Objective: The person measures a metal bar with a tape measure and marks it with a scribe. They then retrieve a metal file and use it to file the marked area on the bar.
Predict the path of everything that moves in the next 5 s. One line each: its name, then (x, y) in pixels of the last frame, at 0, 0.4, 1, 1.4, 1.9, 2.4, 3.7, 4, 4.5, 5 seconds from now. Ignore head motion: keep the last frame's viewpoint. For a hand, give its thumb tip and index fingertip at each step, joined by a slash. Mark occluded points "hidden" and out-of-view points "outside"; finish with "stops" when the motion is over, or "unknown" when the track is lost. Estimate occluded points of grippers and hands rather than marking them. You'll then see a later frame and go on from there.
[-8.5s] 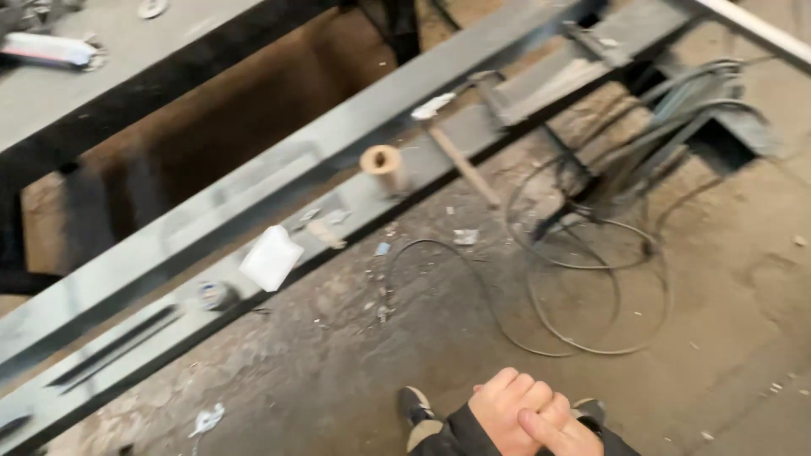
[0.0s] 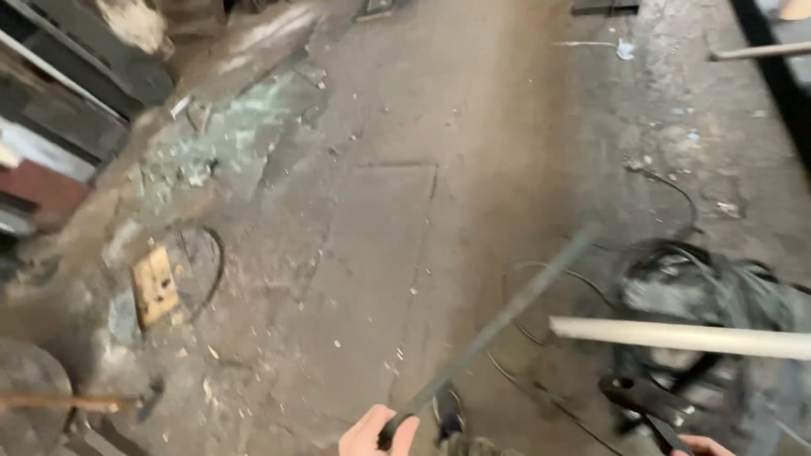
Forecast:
long flat metal strip: (395, 424) (345, 202) outside outside outside outside outside outside outside outside
metal-handled hammer: (668, 437) (610, 278) (557, 133) outside outside outside stops
left hand: (411, 423)/(399, 433) (357, 203)/(348, 207) outside outside outside outside outside outside outside outside

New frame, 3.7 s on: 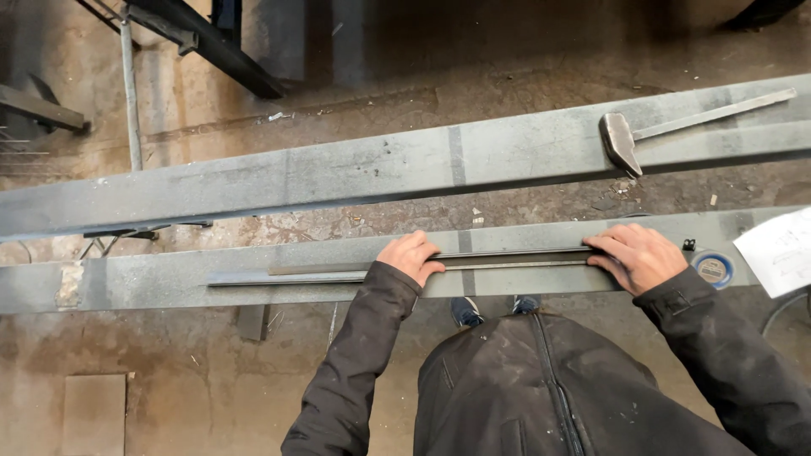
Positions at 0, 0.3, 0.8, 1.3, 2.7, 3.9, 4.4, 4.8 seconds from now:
left hand: (443, 266)/(437, 255) (430, 266)/(428, 246) (424, 262)/(429, 245) (421, 258)/(431, 239) (421, 266)/(417, 261) stops
right hand: (593, 259)/(589, 237) (609, 257)/(609, 232) (619, 256)/(610, 234) (631, 261)/(613, 236) (635, 258)/(630, 243) stops

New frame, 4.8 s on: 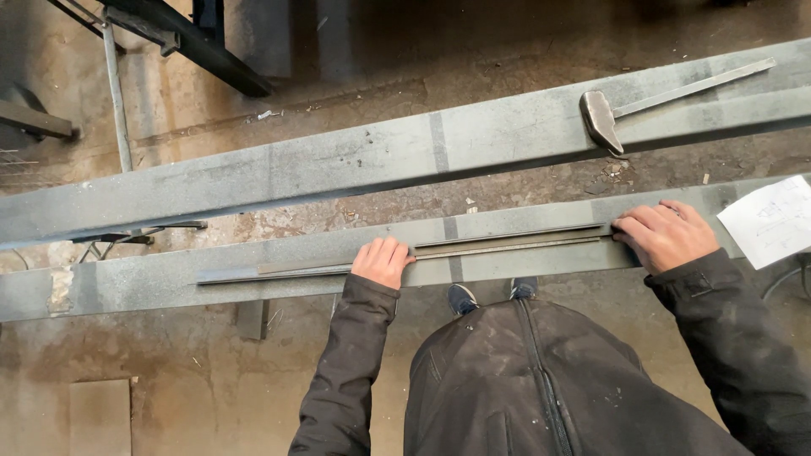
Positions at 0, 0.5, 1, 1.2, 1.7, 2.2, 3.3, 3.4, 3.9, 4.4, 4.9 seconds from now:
long flat metal strip: (441, 253) (443, 252) (446, 250) (450, 247) (430, 178) (364, 172) (380, 156) stops
small metal caliper: hidden hidden hidden hidden hidden outside outside outside outside (656, 346) (630, 337)
left hand: (411, 253)/(403, 251) (412, 255)/(403, 252) (393, 247)/(394, 245) (403, 256)/(399, 247) (337, 192)/(333, 191) (323, 175)/(313, 174) (658, 384)/(660, 364) (715, 394)/(718, 373) (690, 394)/(689, 380) (632, 348)/(641, 327) (592, 330)/(608, 328)
right hand: (625, 231)/(621, 219) (625, 231)/(622, 218) (646, 236)/(627, 219) (631, 239)/(629, 222) (589, 155)/(589, 144) (594, 197)/(594, 175) outside outside outside (618, 371)/(623, 363) (652, 362)/(648, 349)

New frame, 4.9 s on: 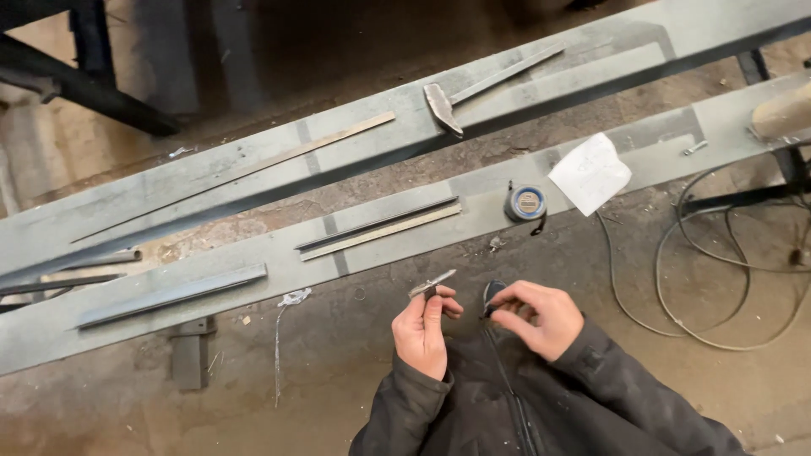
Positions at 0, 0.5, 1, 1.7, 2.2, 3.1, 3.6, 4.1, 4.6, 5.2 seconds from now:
small metal caliper: (430, 293) (380, 293) (308, 329) (263, 280) (253, 285) (273, 271) (282, 264) stops
left hand: (436, 298)/(452, 295) (393, 293)/(414, 300) (333, 324)/(347, 316) (304, 287)/(303, 278) (302, 293)/(303, 282) (312, 280)/(307, 272) (314, 274)/(309, 270) stops
right hand: (500, 319)/(497, 308) (480, 304)/(478, 298) (428, 282)/(423, 272) (396, 244)/(382, 228) (387, 224)/(378, 224) (382, 234)/(379, 230) stops

